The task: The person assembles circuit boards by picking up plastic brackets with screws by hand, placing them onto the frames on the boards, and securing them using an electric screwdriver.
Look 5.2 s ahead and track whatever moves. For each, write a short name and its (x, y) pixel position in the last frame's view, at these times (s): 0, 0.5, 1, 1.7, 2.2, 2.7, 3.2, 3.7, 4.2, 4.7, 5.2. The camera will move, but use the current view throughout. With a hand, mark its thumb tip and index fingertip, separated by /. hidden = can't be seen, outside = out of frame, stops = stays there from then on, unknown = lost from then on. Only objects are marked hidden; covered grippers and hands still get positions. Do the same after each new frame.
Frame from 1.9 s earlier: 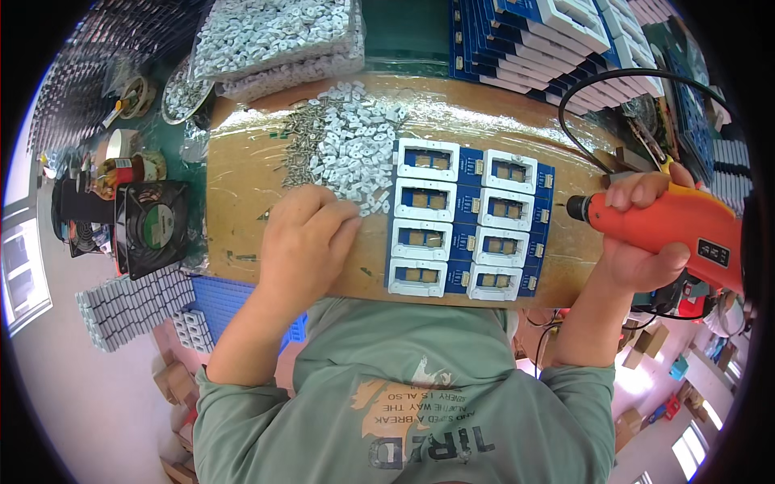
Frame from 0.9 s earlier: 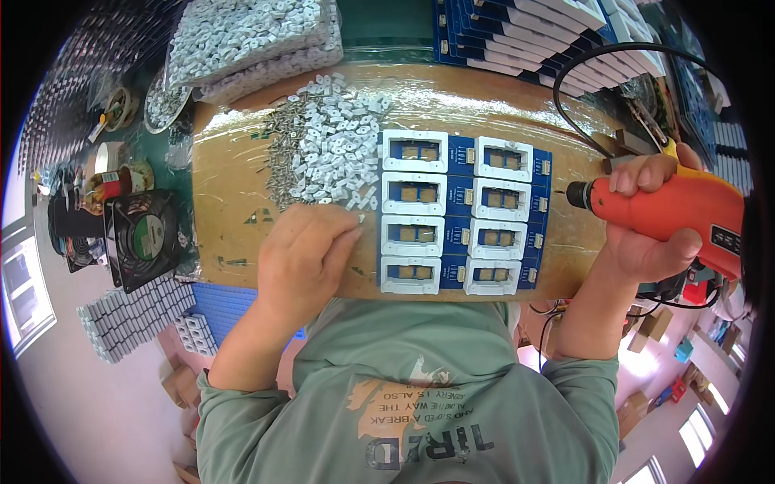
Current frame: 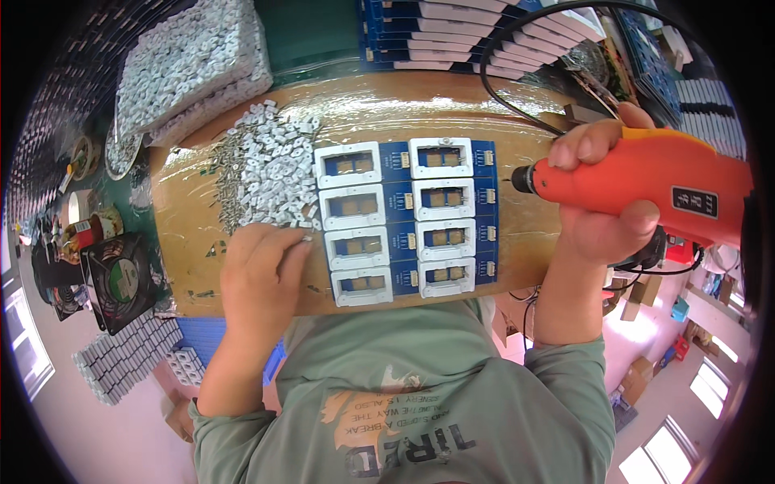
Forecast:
orange electric screwdriver: (636, 181) (655, 202) (656, 176) (641, 161) (623, 148) (637, 201) (637, 200) (637, 198) (636, 196) stops
small white plastic bracket with screw: (308, 238) hidden hidden hidden hidden (465, 168) stops
left hand: (298, 248)/(297, 238) (425, 198)/(426, 188) (460, 178)/(453, 169) (464, 180)/(452, 171) (471, 174)/(463, 164) (294, 233)/(288, 224) (306, 252)/(304, 242) (312, 239)/(309, 235) (316, 240)/(317, 233) (290, 263)/(286, 259) (290, 251)/(288, 246)
right hand: (653, 221)/(605, 93) (706, 317)/(667, 92) (720, 296)/(626, 41) (660, 233)/(538, 48) (635, 196)/(550, 47) (665, 253)/(641, 123) (670, 254)/(643, 128) (671, 252)/(641, 125) (671, 249)/(643, 124) (674, 245)/(643, 124) (678, 254)/(644, 126)

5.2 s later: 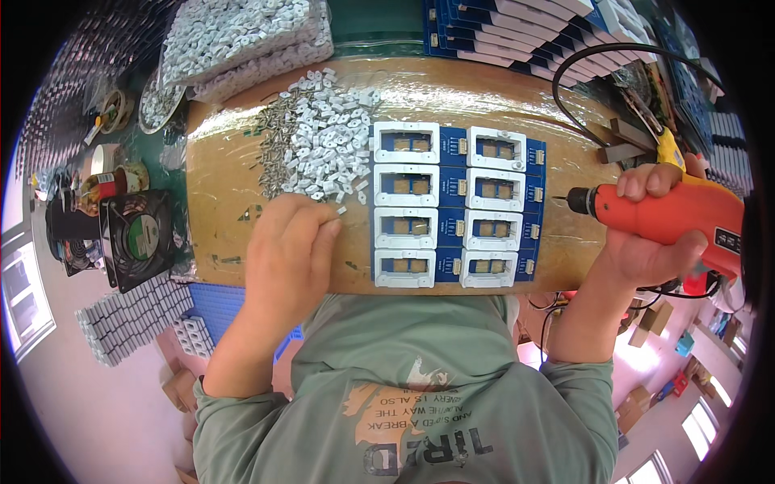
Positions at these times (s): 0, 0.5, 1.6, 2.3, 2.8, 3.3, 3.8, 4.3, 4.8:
orange electric screwdriver: (666, 213) (659, 207) (679, 216) (685, 156) (676, 124) (664, 141) (687, 214) (675, 213) (669, 212)
small white plastic bracket with screw: (341, 211) (336, 209) (340, 212) hidden hidden hidden (478, 159) stops
left hand: (329, 225)/(329, 219) (327, 233)/(330, 223) (328, 221)/(330, 211) (472, 165)/(471, 154) (476, 166)/(470, 155) (481, 167)/(478, 146) (342, 185)/(342, 175) (345, 227)/(354, 212) (325, 226)/(324, 215)
right hand: (703, 272)/(682, 149) (701, 262)/(677, 141) (700, 279)/(676, 144) (727, 212)/(582, 18) (675, 184)/(574, 24) (636, 213)/(551, 40) (710, 245)/(691, 136) (701, 252)/(682, 147) (703, 251)/(683, 148)

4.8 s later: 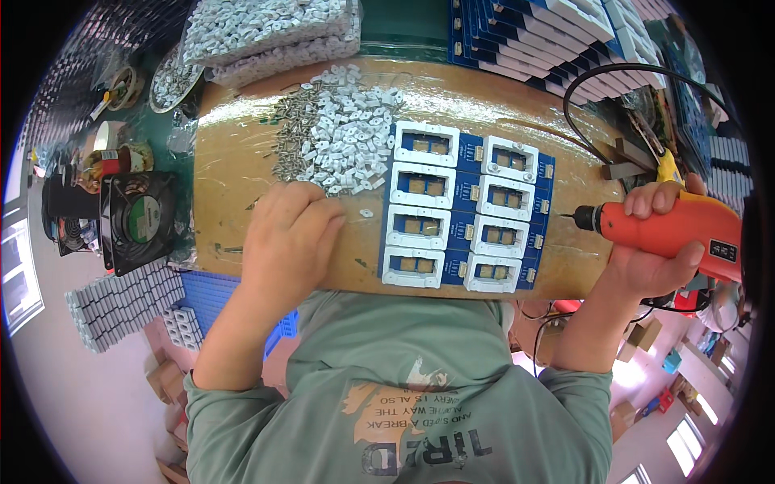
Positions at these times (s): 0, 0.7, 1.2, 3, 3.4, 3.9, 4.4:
orange electric screwdriver: (668, 230) (668, 228) (676, 233) (691, 214) (687, 204) (682, 242) (674, 244)
small white plastic bracket with screw: (366, 213) (369, 215) hidden hidden hidden (516, 185) (516, 185)
left hand: (335, 222)/(336, 210) (357, 217)/(359, 209) (357, 218)/(359, 211) (511, 190)/(510, 179) (513, 190)/(511, 180) (417, 169)/(414, 154) (365, 223)/(361, 210)
right hand: (699, 268)/(686, 172) (703, 264)/(685, 167) (703, 267)/(684, 166) (698, 284)/(633, 107) (677, 256)/(613, 91) (704, 289)/(686, 170) (690, 299)/(679, 181)

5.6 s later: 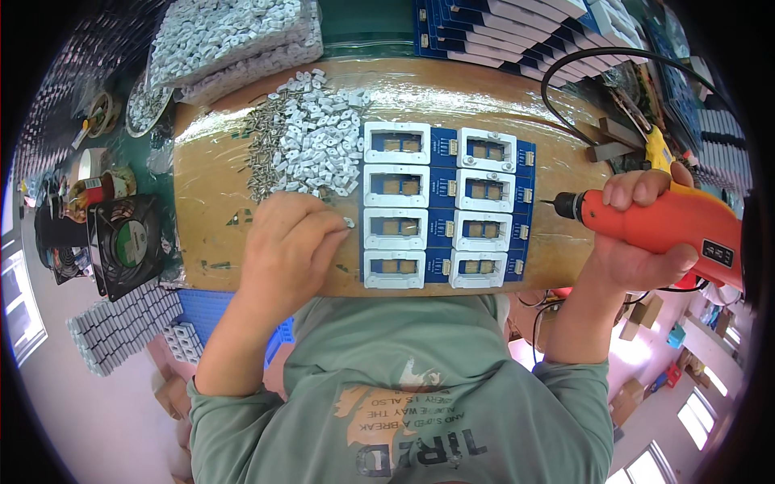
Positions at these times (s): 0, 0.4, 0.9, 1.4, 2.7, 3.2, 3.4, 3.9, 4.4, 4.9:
orange electric screwdriver: (660, 224) (661, 226) (661, 223) (669, 222) (680, 265) (672, 260) (673, 255) (672, 247) (662, 243) (661, 243)
small white plastic bracket with screw: (349, 221) (352, 221) hidden hidden hidden hidden hidden (507, 206) stops
left hand: (338, 233)/(337, 225) (343, 235)/(342, 224) (340, 230)/(341, 220) (338, 230)/(346, 216) (503, 216)/(498, 207) (502, 218)/(501, 207) (510, 218)/(506, 207) (325, 204)/(318, 196) (327, 221)/(322, 214) (323, 224)/(317, 215)
right hand: (693, 289)/(672, 159) (695, 294)/(675, 158) (695, 288)/(672, 156) (693, 283)/(663, 142) (688, 367)/(668, 153) (667, 362)/(651, 167) (670, 359)/(649, 153) (689, 322)/(683, 181) (684, 313)/(676, 183) (688, 311)/(678, 182)

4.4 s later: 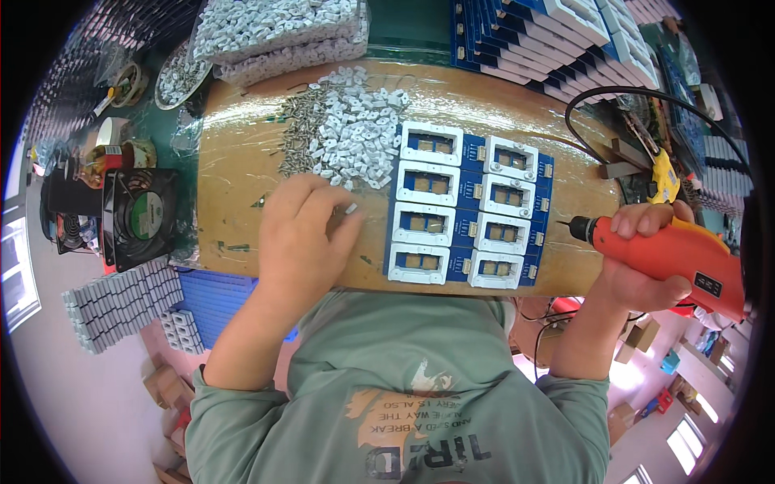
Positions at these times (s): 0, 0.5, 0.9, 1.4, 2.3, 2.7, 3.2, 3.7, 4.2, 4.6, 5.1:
small white plastic bracket with screw: (351, 208) (359, 215) (359, 215) (359, 215) (359, 215) (360, 215) (361, 214) (360, 214) (375, 213) hidden hidden
left hand: (351, 214)/(347, 207) (347, 217)/(343, 206) (367, 201)/(370, 191) (351, 197)/(348, 188) (359, 192)/(360, 178) (349, 193)/(348, 183) (346, 223)/(351, 212) (350, 223)/(349, 214) (359, 221)/(366, 206) (474, 213)/(481, 203) (480, 213)/(488, 202)
right hand: (684, 316)/(678, 197) (687, 314)/(680, 196) (686, 307)/(677, 191) (688, 300)/(672, 185) unknown

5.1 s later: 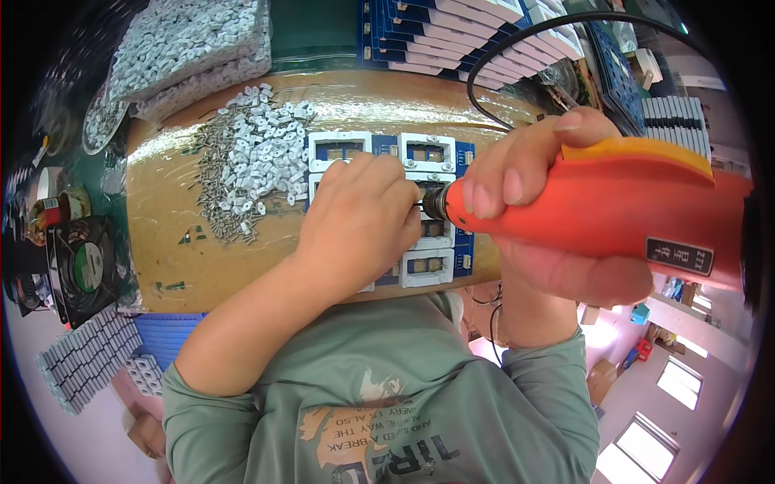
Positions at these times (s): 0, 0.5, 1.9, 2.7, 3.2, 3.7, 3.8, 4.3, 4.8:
orange electric screwdriver: (599, 213) (588, 236) (608, 212) stops
left hand: (402, 213)/(408, 201) (411, 215)/(406, 206) (290, 248)/(285, 231) (268, 242)/(270, 227) (250, 251)/(247, 242) (248, 253)/(246, 241) (248, 249)/(246, 238) (273, 233)/(266, 227) (271, 225)/(265, 221)
right hand: (632, 340)/(552, 116) (573, 338)/(490, 125) (645, 263)/(615, 155) (646, 261)/(615, 156) (648, 264)/(616, 152) stops

